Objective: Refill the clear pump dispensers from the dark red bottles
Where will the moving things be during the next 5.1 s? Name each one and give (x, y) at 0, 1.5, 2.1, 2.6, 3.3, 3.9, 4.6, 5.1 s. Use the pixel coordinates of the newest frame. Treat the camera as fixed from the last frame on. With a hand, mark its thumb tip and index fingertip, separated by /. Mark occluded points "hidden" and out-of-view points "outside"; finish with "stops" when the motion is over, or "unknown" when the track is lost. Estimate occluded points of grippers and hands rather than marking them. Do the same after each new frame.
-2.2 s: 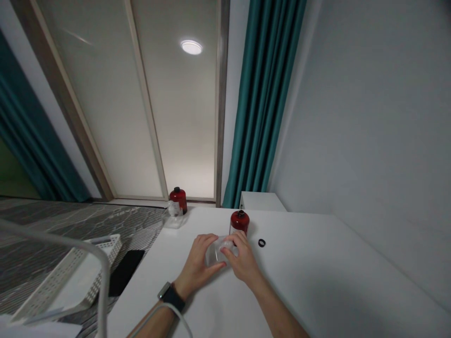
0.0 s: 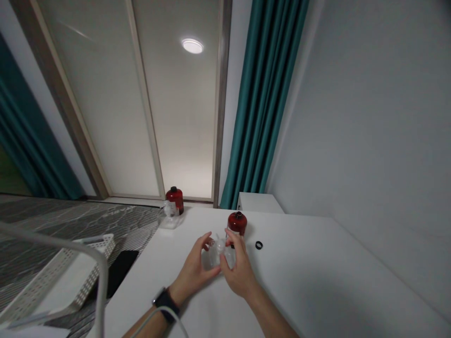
clear plastic dispenser bottle: (217, 253) (221, 259) (224, 260) stops
white pump head with tube: (226, 238) (240, 237) (236, 237) (239, 238) (243, 235) (275, 239) (276, 248) (273, 249)
left hand: (217, 262)/(211, 234) (219, 269)/(216, 237) (220, 270)/(221, 242) (221, 267)/(225, 247) (219, 266)/(222, 245) stops
right hand: (225, 253)/(226, 231) (243, 233)/(243, 224) (238, 235)/(238, 225) (242, 232)/(243, 226) (247, 229)/(247, 225) (278, 236)/(278, 235) (277, 252)/(277, 248) (276, 254)/(273, 249)

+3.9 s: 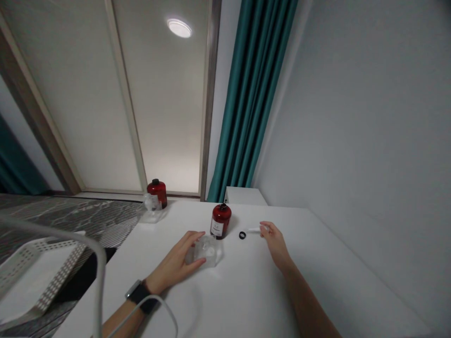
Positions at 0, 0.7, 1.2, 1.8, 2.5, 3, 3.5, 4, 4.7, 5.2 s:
clear plastic dispenser bottle: (206, 251) (209, 251) (208, 250) (208, 251) (208, 251) (208, 251) (207, 251) (199, 245) (197, 246) (201, 245)
white pump head with tube: (256, 230) (258, 238) (255, 239) (250, 237) (251, 235) (256, 238) (257, 235) (259, 240) stops
dark red bottle with white label: (221, 222) (221, 222) (221, 222) (221, 222) (221, 222) (221, 222) (221, 222) (220, 222) (223, 234) (230, 243)
right hand: (260, 227)/(260, 226) (259, 242)/(259, 238) (257, 244)/(255, 239) (244, 240)/(244, 229) (246, 236)/(246, 231) (253, 237)/(253, 238) (252, 233)/(251, 229) (224, 214)/(226, 203) (222, 228)/(222, 215) (236, 238)/(237, 224)

